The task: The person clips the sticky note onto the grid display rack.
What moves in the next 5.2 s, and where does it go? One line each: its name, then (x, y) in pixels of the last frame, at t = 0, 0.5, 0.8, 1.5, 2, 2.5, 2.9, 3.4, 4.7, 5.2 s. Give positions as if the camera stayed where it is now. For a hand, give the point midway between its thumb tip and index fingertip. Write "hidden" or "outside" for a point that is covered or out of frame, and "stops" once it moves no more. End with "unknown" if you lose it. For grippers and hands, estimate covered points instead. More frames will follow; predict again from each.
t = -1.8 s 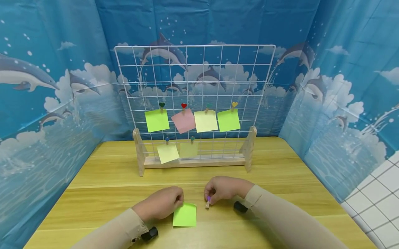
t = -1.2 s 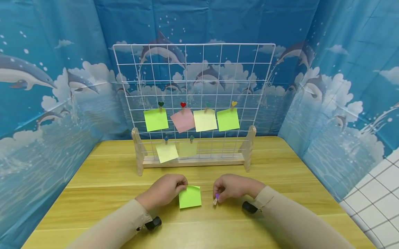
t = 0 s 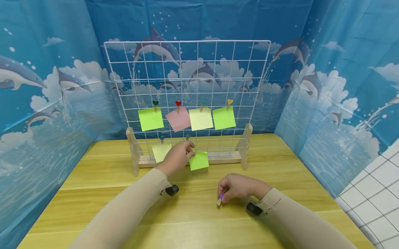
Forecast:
bright green sticky note: (199, 160) (202, 154) (203, 151) (204, 149) (203, 148) (203, 148) stops
wooden clip with purple heart: (221, 199) (221, 199) (221, 199) (221, 199) (219, 197) (218, 193) (219, 194) (219, 196) (218, 186) (218, 189)
left hand: (201, 150) (203, 141) stops
right hand: (228, 200) (229, 200) (229, 201) (229, 200) (226, 198) (226, 195) (226, 196) (226, 197) (225, 188) (224, 190)

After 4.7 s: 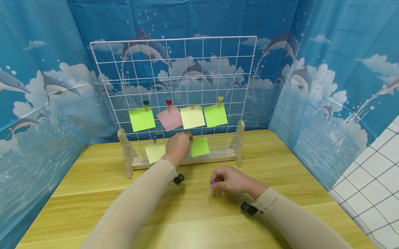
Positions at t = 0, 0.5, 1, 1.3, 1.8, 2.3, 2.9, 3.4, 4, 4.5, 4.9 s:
wooden clip with purple heart: (211, 185) (212, 187) (212, 185) (212, 173) (209, 151) (209, 141) (206, 139) (204, 138) (202, 137) stops
right hand: (218, 187) (218, 189) (219, 185) (219, 175) (216, 151) (214, 139) (212, 139) (209, 138) stops

